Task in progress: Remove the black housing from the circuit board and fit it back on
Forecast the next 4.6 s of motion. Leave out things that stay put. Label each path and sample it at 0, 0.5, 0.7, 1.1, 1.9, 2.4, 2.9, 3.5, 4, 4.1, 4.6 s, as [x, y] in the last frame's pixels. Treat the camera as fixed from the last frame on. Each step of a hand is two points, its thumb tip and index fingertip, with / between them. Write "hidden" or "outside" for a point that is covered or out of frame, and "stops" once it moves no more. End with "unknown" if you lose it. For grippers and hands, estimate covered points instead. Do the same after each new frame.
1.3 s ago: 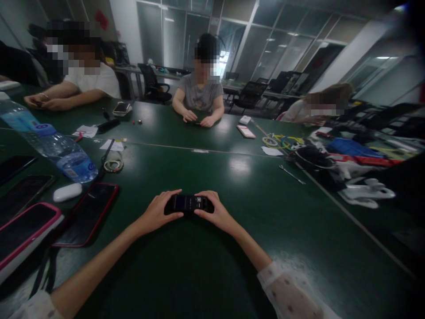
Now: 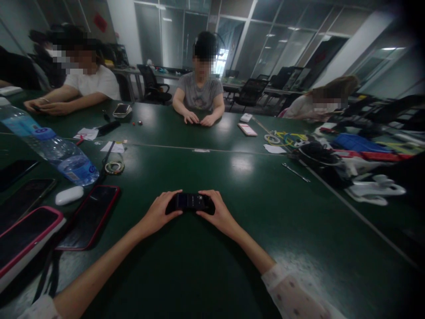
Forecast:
black plastic housing: [193, 202] [192, 200] [194, 201] [197, 197] [236, 186] [237, 187] [209, 191] [197, 198] [192, 201] [192, 200] [192, 206]
right hand: [200, 213]/[200, 194] [200, 210]/[200, 191] [200, 210]/[201, 193] [202, 207]/[206, 191] [235, 193]/[247, 188] [235, 193]/[246, 187] [214, 203]/[218, 188] [205, 206]/[205, 188] [202, 210]/[200, 191] [202, 211]/[200, 193] [199, 218]/[199, 196]

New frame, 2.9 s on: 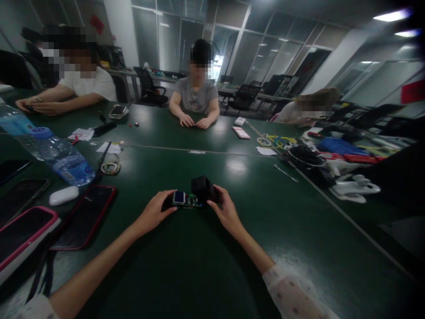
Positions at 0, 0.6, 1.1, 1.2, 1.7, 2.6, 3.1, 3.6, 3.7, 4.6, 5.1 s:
black plastic housing: [205, 190] [193, 196] [189, 199] [188, 199] [189, 205] [189, 208] [190, 207] [189, 204] [190, 204] [191, 199] [194, 194]
left hand: [176, 208]/[178, 192] [176, 208]/[176, 190] [179, 211]/[176, 185] [179, 209]/[177, 186] [180, 213]/[180, 194] [181, 218]/[182, 196] [182, 218]/[182, 192] [181, 213]/[181, 192] [181, 213]/[181, 192] [178, 208]/[178, 188] [176, 207]/[177, 189]
right hand: [210, 202]/[214, 187] [201, 204]/[201, 187] [198, 209]/[196, 190] [198, 209]/[196, 192] [195, 216]/[195, 195] [196, 217]/[194, 198] [196, 215]/[195, 197] [197, 213]/[196, 196] [196, 212]/[195, 196] [197, 208]/[197, 191] [200, 203]/[203, 188]

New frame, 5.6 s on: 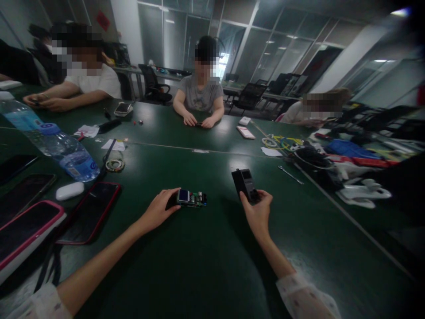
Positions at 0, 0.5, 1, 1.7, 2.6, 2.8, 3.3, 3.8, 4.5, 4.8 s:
black plastic housing: [246, 186] [251, 189] [252, 192] [255, 189] [203, 191] [198, 195] [198, 193] [198, 195] [194, 195] [193, 194]
circuit board with small screen: [191, 198] [192, 198] [192, 198] [191, 198] [188, 197] [184, 199] [185, 200] [183, 200] hidden hidden
right hand: [241, 193]/[257, 189] [247, 195]/[262, 195] [248, 195]/[266, 193] [253, 195]/[266, 192] [211, 203]/[212, 187] [209, 204]/[207, 187] [209, 202]/[206, 186] [209, 203]/[206, 186] [201, 206]/[198, 188] [203, 204]/[199, 186]

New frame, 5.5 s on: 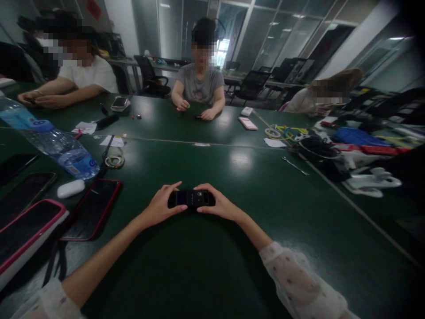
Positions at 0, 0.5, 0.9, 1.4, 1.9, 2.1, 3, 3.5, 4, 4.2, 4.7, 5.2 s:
black plastic housing: [193, 199] [192, 200] [193, 200] [193, 197] [193, 199] [193, 196] [192, 192] [199, 186] [267, 179] [261, 182] [258, 184] [259, 180]
left hand: [185, 206]/[182, 182] [186, 210]/[185, 185] [186, 211]/[186, 188] [184, 203]/[184, 184] [181, 197]/[184, 185] [185, 206]/[184, 184] [180, 203]/[180, 181] stops
right hand: [201, 209]/[196, 189] [198, 205]/[195, 191] [198, 206]/[196, 192] [199, 203]/[197, 190] [198, 203]/[197, 192] [198, 201]/[197, 189] [198, 201]/[199, 184] [202, 195]/[208, 180] [259, 184]/[279, 183] [256, 187]/[274, 185] [255, 186]/[273, 181] [255, 186]/[268, 181]

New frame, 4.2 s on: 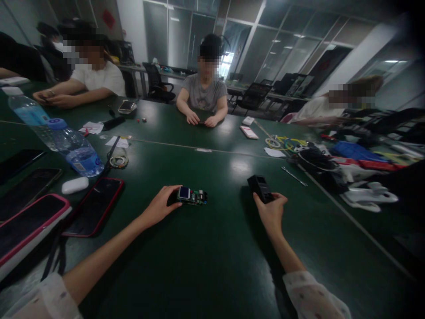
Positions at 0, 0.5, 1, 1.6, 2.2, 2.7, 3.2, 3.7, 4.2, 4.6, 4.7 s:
black plastic housing: [260, 190] [258, 191] [259, 187] [211, 188] [204, 191] [202, 194] [196, 192] [195, 197] [195, 204] stops
circuit board with small screen: [192, 195] [193, 195] [192, 195] [191, 195] [187, 195] [183, 196] hidden hidden hidden hidden hidden
right hand: [255, 194]/[273, 193] [255, 193]/[272, 189] [255, 193]/[268, 189] [214, 200]/[217, 184] [210, 202]/[210, 184] [210, 203]/[207, 186] [204, 202]/[200, 184] [200, 207]/[199, 191] [200, 208]/[198, 195] stops

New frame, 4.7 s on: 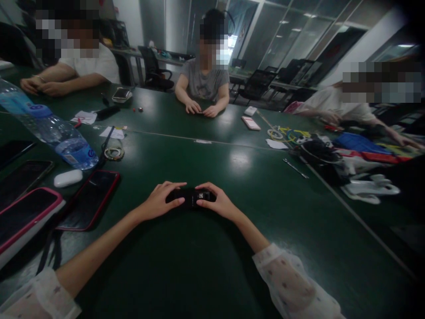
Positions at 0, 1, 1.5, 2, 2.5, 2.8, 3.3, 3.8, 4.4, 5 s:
black plastic housing: [193, 198] [193, 197] [192, 198] [191, 197] [190, 196] [190, 197] [190, 192] [190, 186] [196, 182] [260, 180]
left hand: [183, 199]/[186, 184] [181, 194]/[187, 187] [180, 191]/[187, 188] [184, 200]/[186, 187] [186, 205]/[185, 188] [186, 205]/[185, 188] [183, 202]/[184, 180] [180, 195]/[179, 175] stops
right hand: [199, 203]/[197, 189] [198, 206]/[197, 189] [199, 208]/[196, 189] [199, 207]/[196, 189] [196, 203]/[196, 190] [195, 203]/[196, 190] [195, 196]/[197, 186] [194, 195]/[198, 177] [200, 190]/[207, 177] [256, 186]/[272, 184]

